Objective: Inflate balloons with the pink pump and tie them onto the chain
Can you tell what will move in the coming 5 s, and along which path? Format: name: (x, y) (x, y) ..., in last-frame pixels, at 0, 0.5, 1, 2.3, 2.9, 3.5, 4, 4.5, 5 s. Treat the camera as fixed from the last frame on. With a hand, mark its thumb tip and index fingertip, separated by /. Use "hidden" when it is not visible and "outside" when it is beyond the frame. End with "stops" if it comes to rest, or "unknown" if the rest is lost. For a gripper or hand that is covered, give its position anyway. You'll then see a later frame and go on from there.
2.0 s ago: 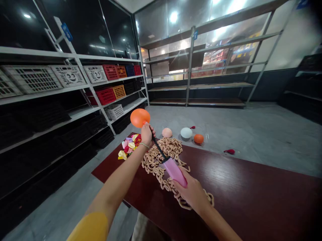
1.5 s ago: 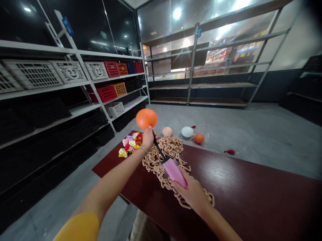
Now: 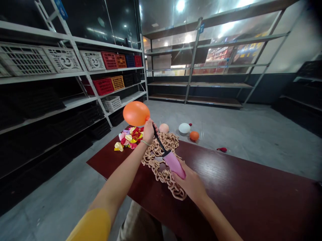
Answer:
orange balloon: (136, 113) (135, 109) (158, 120) (158, 114) (157, 106) (120, 111) (156, 110) (142, 130) (132, 113)
pink hand pump: (173, 163) (170, 163) (171, 163) (176, 159) (187, 158) (188, 156) (183, 158) stops
left hand: (152, 117)/(153, 122) (147, 117)/(149, 123) (154, 126)/(156, 133) (163, 126)/(165, 133) (167, 126)/(171, 132) (148, 116)/(151, 121) (154, 122)/(157, 128) (162, 136)/(166, 142) (151, 120)/(154, 126)
right hand: (175, 171)/(176, 157) (173, 173)/(174, 158) (173, 171)/(175, 157) (179, 168)/(182, 153) (190, 165)/(194, 158) (195, 164)/(197, 157) (190, 166)/(191, 158) stops

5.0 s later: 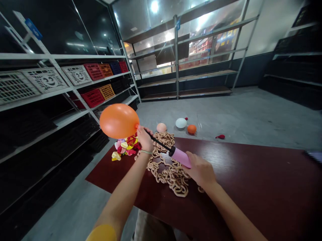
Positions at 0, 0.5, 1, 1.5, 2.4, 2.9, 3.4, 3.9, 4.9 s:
orange balloon: (119, 121) (135, 110) (130, 130) (138, 116) (136, 134) (129, 110) (131, 100) (136, 122) (134, 116)
left hand: (140, 124)/(145, 129) (140, 122)/(145, 127) (158, 128)/(162, 135) (154, 126)/(160, 132) (157, 131)/(161, 138) (150, 127)/(154, 133) (142, 122)/(147, 127) (152, 128)/(156, 134) (145, 133)/(150, 137)

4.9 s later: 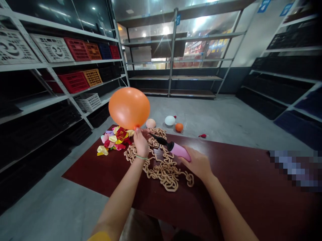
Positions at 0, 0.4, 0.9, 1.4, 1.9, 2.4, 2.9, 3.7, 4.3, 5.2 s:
orange balloon: (129, 108) (125, 105) (165, 118) (181, 124) (191, 131) (188, 126) (198, 131) (195, 127) (193, 126) (193, 136)
pink hand pump: (177, 149) (170, 151) (168, 155) (170, 159) stops
left hand: (139, 127)/(145, 132) (144, 135)/(148, 140) (153, 138)/(156, 144) (158, 141)/(160, 145) (167, 149)/(167, 149) (170, 149)/(169, 151) (168, 146)/(168, 155) (169, 149)/(170, 146) (166, 143)/(166, 151) (171, 150)/(173, 152)
right hand: (180, 156)/(183, 146) (178, 155)/(176, 146) (173, 160)/(173, 146) (182, 151)/(181, 143) (169, 147)/(159, 137) (173, 146)/(166, 143) (179, 146)/(171, 146) (175, 147)/(165, 146) (174, 145)/(171, 142) (195, 177)/(193, 172)

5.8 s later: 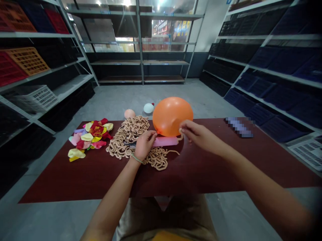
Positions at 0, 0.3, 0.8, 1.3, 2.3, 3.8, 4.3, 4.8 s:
orange balloon: (173, 116) (172, 116) (169, 115) (168, 115) (156, 113) (157, 116) stops
beige plastic chain link: (180, 135) (154, 122) (149, 126) (152, 126) (154, 130) (159, 135) (154, 132) (154, 133)
left hand: (156, 134)/(158, 135) (155, 134)/(158, 133) (154, 132)/(155, 131) (153, 130)/(154, 133) (149, 127)/(150, 130) (160, 134)/(159, 140) (161, 138)/(157, 144) (156, 130)/(158, 139)
right hand: (182, 130)/(181, 132) (156, 116)/(155, 119) (155, 124)/(156, 126) (155, 127)/(153, 125) (158, 138)/(158, 135) (159, 130)/(166, 134) (155, 130)/(161, 134) (161, 127)/(158, 129)

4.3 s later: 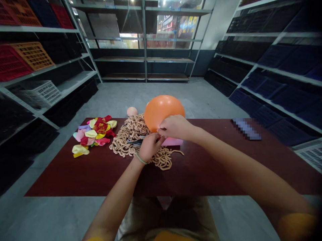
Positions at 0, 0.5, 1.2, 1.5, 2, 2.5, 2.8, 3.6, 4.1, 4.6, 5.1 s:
beige plastic chain link: (159, 131) (159, 132) (163, 133) (162, 131) (159, 131) (158, 132) (158, 132) (161, 133) (163, 136) (166, 135) (166, 135)
left hand: (166, 137)/(162, 144) (161, 130)/(164, 138) (162, 131)/(159, 134) (162, 133)/(161, 135) (160, 131)/(157, 132) (156, 132)/(156, 131) (156, 133)/(156, 132) (159, 135)/(159, 134) (161, 135)/(160, 135) (161, 133)/(160, 134) (160, 132)/(159, 134)
right hand: (160, 129)/(166, 133) (167, 126)/(163, 129) (170, 135)/(171, 135) (164, 128)/(163, 129) (162, 129)/(164, 130) (160, 132)/(163, 132) (160, 130)/(161, 130) (164, 133)/(162, 132) (167, 135)/(166, 135) (172, 133)/(170, 134) (170, 131)/(169, 135)

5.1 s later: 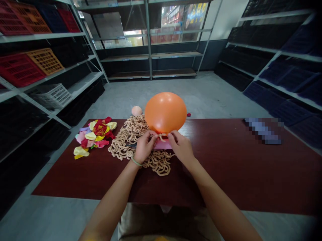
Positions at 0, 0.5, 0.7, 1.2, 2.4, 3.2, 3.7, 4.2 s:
orange balloon: (166, 112) (160, 113) (161, 114) (160, 113) (171, 66) (150, 90) stops
pink hand pump: (161, 145) (161, 145) (161, 145) (161, 145) (161, 145) (161, 145) (154, 146) (156, 146)
beige plastic chain link: (164, 138) (163, 138) (163, 139) (166, 138) (163, 95) hidden hidden hidden
left hand: (157, 135)/(157, 137) (161, 139)/(160, 140) (161, 139)/(161, 141) (162, 138)/(162, 140) (166, 111)/(162, 102) (123, 133)/(126, 129) (109, 140)/(112, 137) (115, 134)/(112, 140)
right hand: (168, 135)/(168, 138) (166, 135)/(167, 142) (165, 135)/(167, 143) (170, 133)/(170, 141) (180, 105)/(174, 101) (150, 132)/(148, 133) (159, 143)/(157, 139) (162, 145)/(161, 140)

